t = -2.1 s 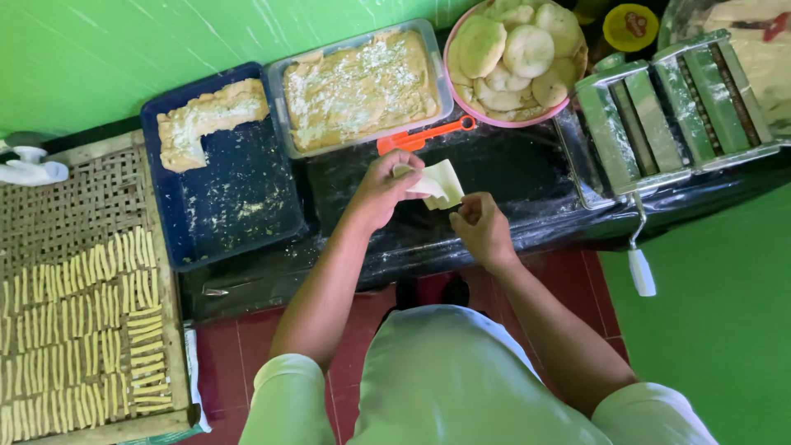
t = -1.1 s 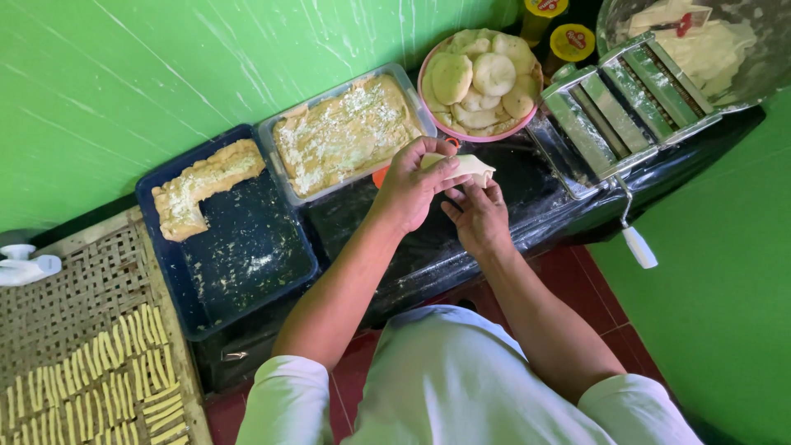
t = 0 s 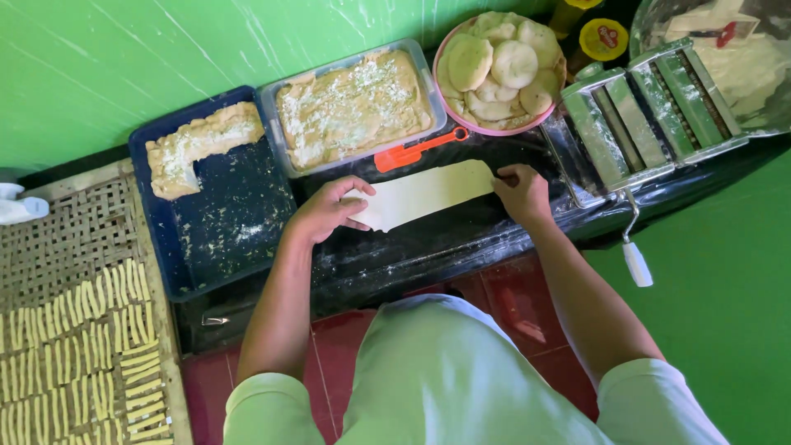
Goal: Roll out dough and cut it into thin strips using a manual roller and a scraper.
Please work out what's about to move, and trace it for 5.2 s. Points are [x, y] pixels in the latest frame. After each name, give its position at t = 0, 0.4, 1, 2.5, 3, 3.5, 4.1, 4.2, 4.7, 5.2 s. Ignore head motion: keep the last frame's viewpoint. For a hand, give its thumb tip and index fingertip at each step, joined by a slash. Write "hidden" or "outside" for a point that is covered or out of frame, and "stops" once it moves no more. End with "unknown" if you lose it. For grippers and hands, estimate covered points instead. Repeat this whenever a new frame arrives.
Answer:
pale dough sheet: [423, 194] [415, 200] [402, 202] [419, 203] stops
orange plastic scraper: [414, 152] [414, 152] [397, 160] [547, 190] [529, 172] [527, 172] [541, 184] [545, 184] [559, 173] [544, 183]
left hand: [364, 203]/[371, 193] [356, 217]/[344, 203] [353, 235]/[339, 211] [503, 204]/[487, 158] [503, 212]/[488, 159] [493, 212]/[490, 157] [482, 198]/[494, 155] [480, 200]/[494, 154] [508, 208]/[491, 158] [503, 204]/[490, 158]
right hand: [494, 183]/[500, 174] [486, 184]/[492, 179] [451, 152]/[437, 141] [519, 192]/[529, 197] [503, 182]/[510, 188] [502, 187]/[507, 190] [506, 200]/[511, 203] [506, 197]/[510, 200] [514, 180]/[521, 189] [509, 196]/[515, 202]

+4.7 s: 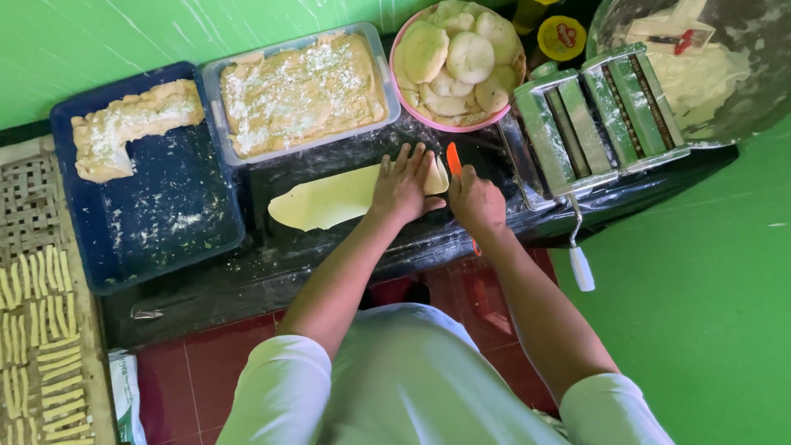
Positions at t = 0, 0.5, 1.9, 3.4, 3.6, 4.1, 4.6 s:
orange plastic scraper: [459, 177] [451, 189] [467, 198] [442, 185] [444, 189] [450, 208] [440, 174]
thin tapered dough offcut: hidden [437, 171] [446, 165] [454, 165] stops
left hand: [446, 205]/[431, 154] [443, 201]/[432, 154] [445, 205]/[432, 143] [431, 199]/[430, 154] stops
right hand: [452, 177]/[461, 187] [448, 193]/[456, 200] [462, 201]/[470, 210] [443, 194]/[448, 196] [444, 197]/[450, 202] [446, 214]/[455, 222] [438, 179]/[446, 185]

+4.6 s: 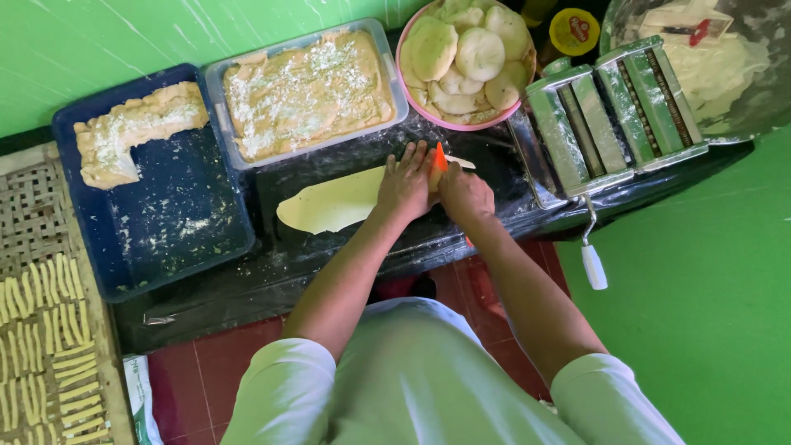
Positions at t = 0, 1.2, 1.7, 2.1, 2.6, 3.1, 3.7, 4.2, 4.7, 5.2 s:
orange plastic scraper: [445, 171] [448, 181] [452, 196] [455, 204] [444, 168] [444, 170] [446, 185] [452, 207] [444, 182] [470, 181]
right hand: [444, 175]/[452, 181] [448, 189]/[454, 194] [450, 203]/[457, 211] [451, 209]/[460, 216] [441, 170]/[448, 177] [443, 172]/[450, 181] [445, 190]/[451, 196] [447, 213]/[456, 221] [443, 189]/[451, 194] [466, 182]/[474, 191]

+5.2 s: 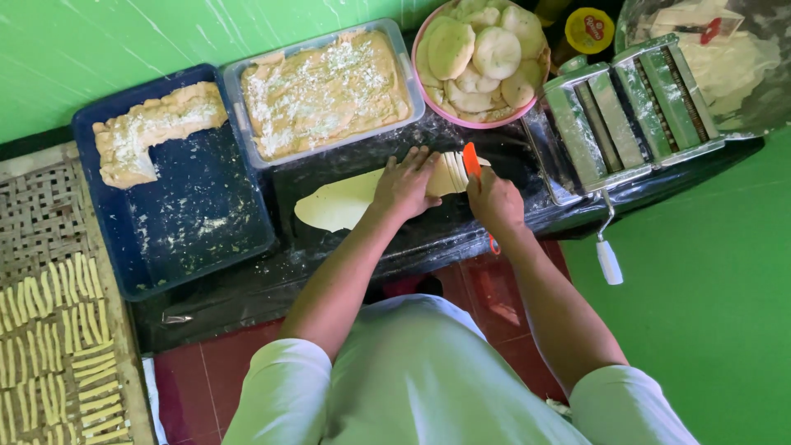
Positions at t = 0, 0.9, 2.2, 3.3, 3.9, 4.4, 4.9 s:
orange plastic scraper: [476, 176] [462, 177] [457, 168] [446, 170] [451, 185] [460, 207] [446, 176]
right hand: [472, 177]/[480, 186] [459, 180]/[466, 190] [457, 171]/[463, 178] [447, 174]/[453, 181] [452, 191]/[459, 199] [454, 214]/[464, 224] [448, 182]/[455, 188]

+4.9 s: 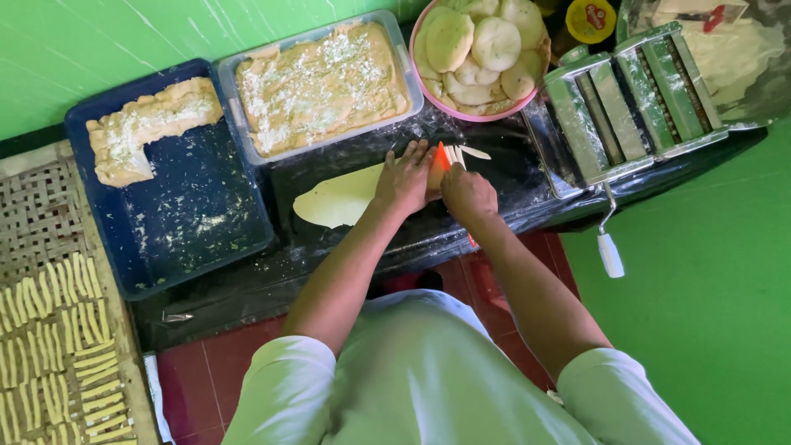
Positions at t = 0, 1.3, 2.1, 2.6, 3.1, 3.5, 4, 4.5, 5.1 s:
orange plastic scraper: [446, 169] [448, 174] [455, 195] [446, 172] [443, 163] [440, 165] [444, 175] [450, 190] [447, 182]
right hand: [448, 176]/[455, 181] [451, 187]/[456, 191] [450, 203]/[459, 212] [448, 179]/[455, 186] [444, 163]/[451, 175] [441, 167]/[447, 177] [445, 180]/[452, 189] [449, 197]/[456, 205] [444, 188]/[454, 196]

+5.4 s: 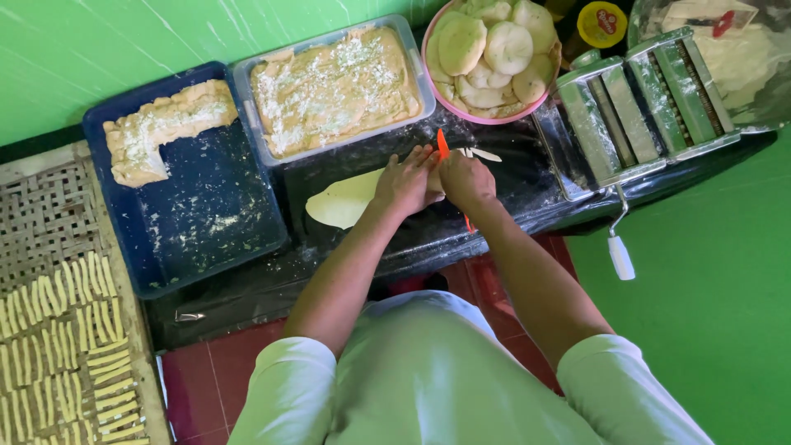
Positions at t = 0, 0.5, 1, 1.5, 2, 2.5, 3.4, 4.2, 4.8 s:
orange plastic scraper: [446, 158] [446, 164] [449, 178] [454, 189] [463, 210] [445, 166] [443, 166] [452, 194] [449, 182]
right hand: [445, 163]/[452, 169] [445, 168]/[453, 178] [449, 186]/[456, 191] [453, 193]/[461, 204] [459, 217]/[467, 226] [447, 174]/[454, 179] [445, 174]/[451, 179] [449, 200]/[459, 210] [450, 189]/[457, 197]

